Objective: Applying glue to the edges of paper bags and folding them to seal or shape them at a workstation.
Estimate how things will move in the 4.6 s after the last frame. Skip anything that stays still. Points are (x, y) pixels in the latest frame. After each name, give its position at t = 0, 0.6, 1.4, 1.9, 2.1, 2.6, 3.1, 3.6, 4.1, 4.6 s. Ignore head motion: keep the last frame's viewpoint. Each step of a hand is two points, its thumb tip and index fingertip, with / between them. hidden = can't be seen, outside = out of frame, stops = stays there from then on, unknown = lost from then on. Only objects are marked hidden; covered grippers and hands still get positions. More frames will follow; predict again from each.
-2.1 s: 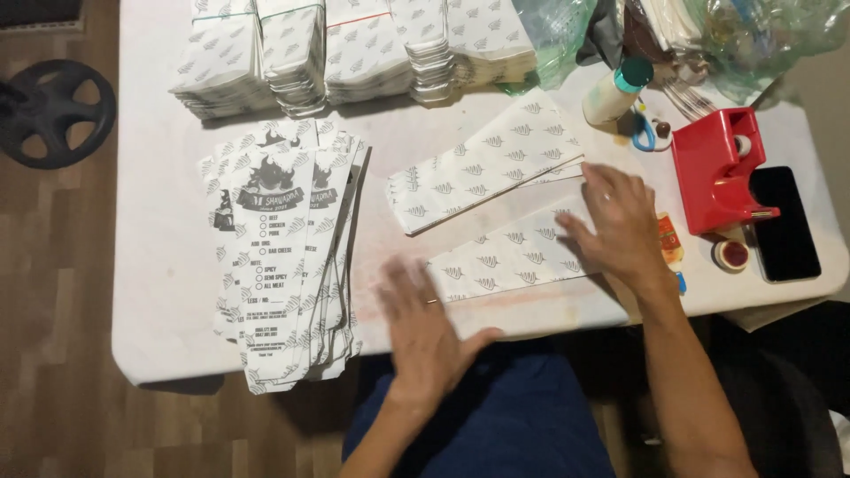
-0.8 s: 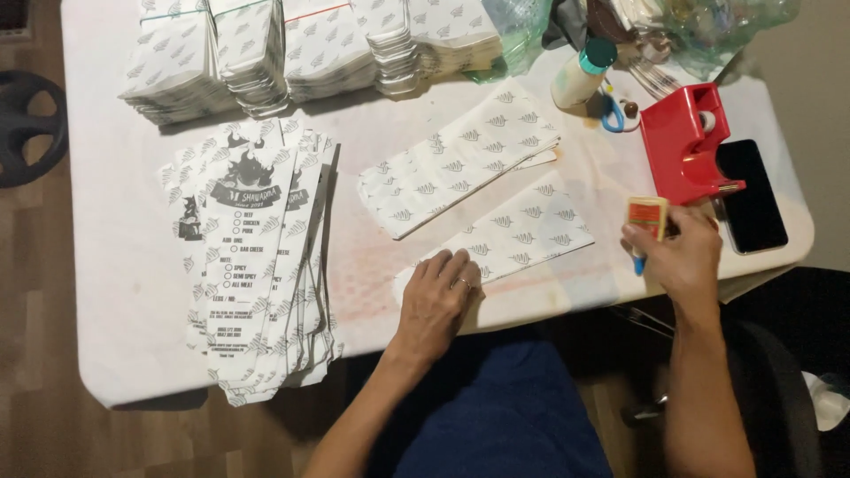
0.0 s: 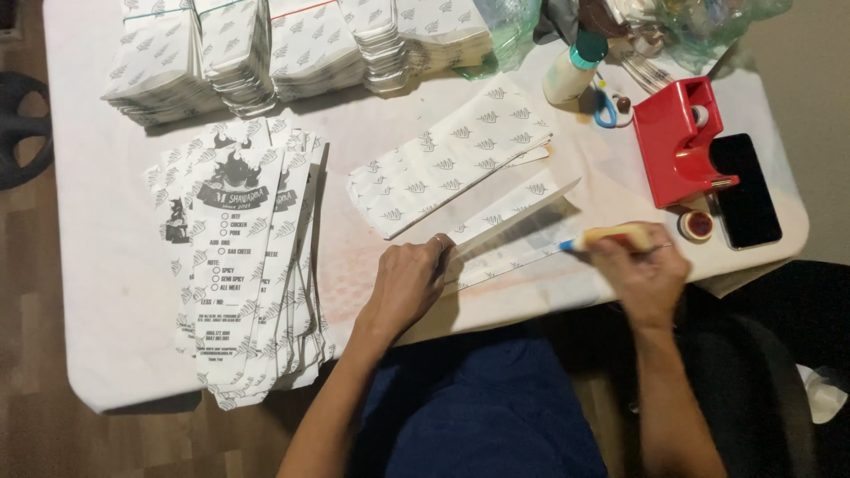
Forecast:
glue bottle with blue nozzle: (614, 240) (600, 240) (627, 230) (619, 234) (634, 234) (626, 234) stops
white printed paper bag: (494, 235) (493, 238) (496, 235) (495, 243) (492, 243) (478, 244) (475, 245) (470, 247) (469, 247) (462, 245)
left hand: (442, 256)/(445, 254) (443, 252)/(445, 248) (443, 259)/(447, 260) (450, 281)/(454, 274) (460, 286)/(460, 289) (444, 278)/(451, 272) (445, 281)/(450, 275) (463, 290)/(472, 271) (478, 265)/(464, 273) (402, 277)/(386, 253)
right hand: (595, 238)/(614, 232) (585, 238)/(605, 229) (625, 222)/(639, 223) (616, 230)/(644, 210) (636, 212)/(649, 193) (551, 259)/(543, 259) (547, 261)/(543, 260) (501, 257)/(501, 244) (502, 269)/(505, 194) (504, 270)/(506, 194)

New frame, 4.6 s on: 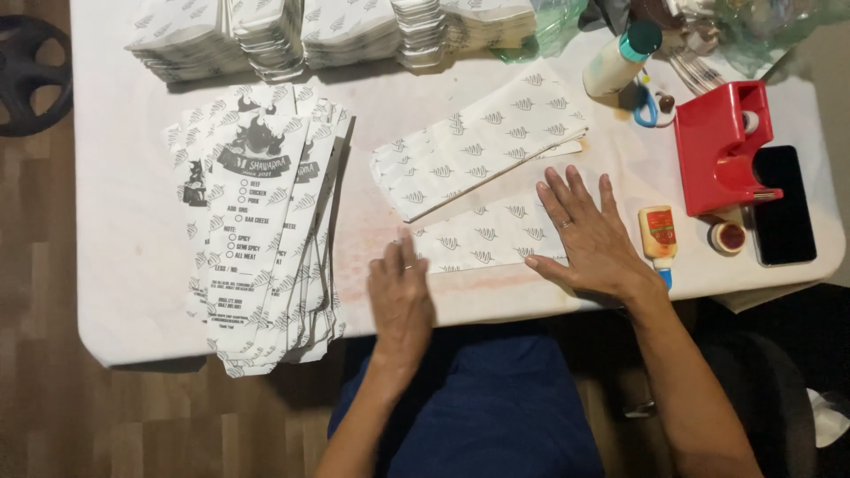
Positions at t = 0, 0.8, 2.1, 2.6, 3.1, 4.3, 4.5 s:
glue bottle with blue nozzle: (657, 238) (657, 238) (657, 238) (661, 240) (559, 252) (475, 266) (446, 266)
white printed paper bag: (485, 234) (501, 229) (485, 147) stops
white printed paper bag: (246, 231) (246, 231) (489, 239) (502, 230) (504, 230) (501, 223) (504, 224)
left hand: (422, 261)/(408, 234) (461, 264)/(465, 226) (362, 246)/(357, 244) (470, 273)/(467, 256) (454, 238)/(453, 235) (455, 224)/(451, 228) (453, 225)/(451, 229)
right hand: (527, 263)/(538, 185) (508, 283)/(559, 195) (529, 262)/(517, 246) (651, 239)/(666, 223) (541, 258)/(557, 243) (461, 273)/(473, 260) (431, 276)/(442, 262)

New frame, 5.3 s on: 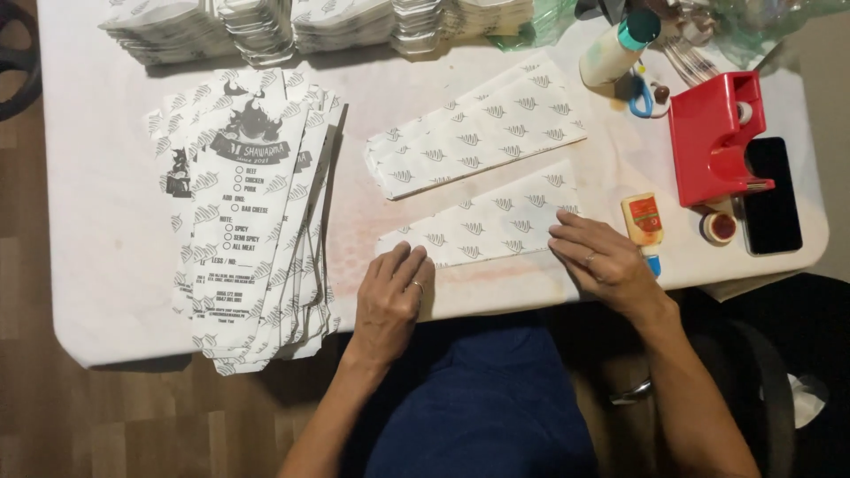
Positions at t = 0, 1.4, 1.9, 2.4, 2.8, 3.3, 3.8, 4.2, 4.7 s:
white printed paper bag: (483, 223) (480, 224) (483, 232) (479, 229) (495, 225) (492, 231) (479, 135) (474, 128) (474, 128)
white printed paper bag: (238, 222) (238, 222) (238, 222) (238, 222) (238, 222) (238, 222) (299, 222) (487, 225) (492, 218)
left hand: (426, 269)/(429, 262) (421, 272)/(426, 268) (465, 233)/(462, 209) (412, 250)/(403, 220) (456, 259)/(451, 219) (472, 282)/(484, 243) (257, 261)/(219, 231) (390, 249)/(375, 238) (456, 259)/(457, 247)
right hand: (557, 247)/(547, 245) (501, 248)/(510, 182) (501, 250)/(509, 175) (479, 274)/(488, 184) (535, 231)/(579, 162) (551, 295)/(593, 224) (525, 172)/(492, 132) (520, 246)/(508, 231) (633, 225)/(648, 214)

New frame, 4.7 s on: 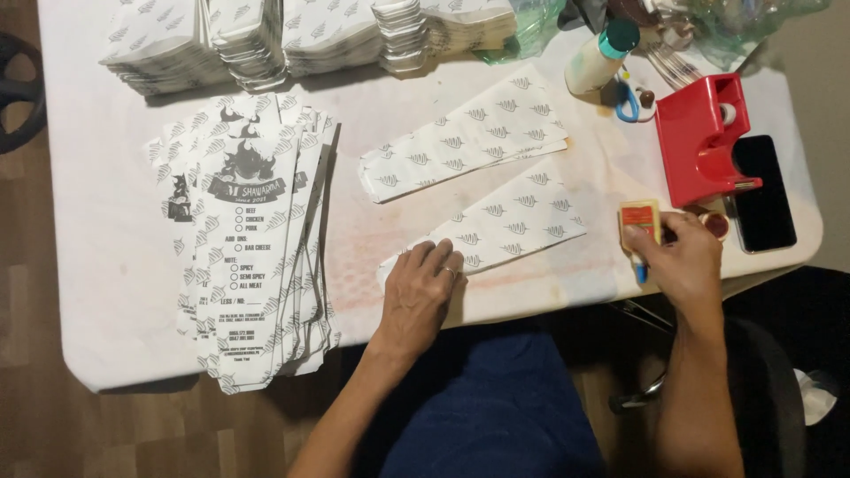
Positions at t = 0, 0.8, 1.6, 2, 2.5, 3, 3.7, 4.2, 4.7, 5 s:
glue bottle with blue nozzle: (640, 231) (625, 228) (515, 255) (451, 264) (641, 203) (640, 227) stops
white printed paper bag: (489, 228) (497, 226) (493, 221) (494, 218) (490, 228) (474, 227) (473, 231) (471, 234) stops
left hand: (455, 270)/(455, 258) (441, 243)/(441, 246) (436, 231)/(436, 232) (437, 232)/(438, 234) (444, 279)/(444, 274) (435, 272)/(438, 266) (446, 280)/(456, 266) (435, 285)/(428, 277) (453, 246)/(449, 235) (372, 280)/(351, 253)
right hand: (629, 230)/(644, 218) (610, 227)/(627, 219) (500, 258)/(514, 243) (440, 271)/(444, 252) (618, 212)/(622, 196) (541, 248)/(538, 251) (523, 272)/(519, 249) (506, 255)/(512, 191) (504, 257)/(510, 185) (497, 268)/(526, 173)

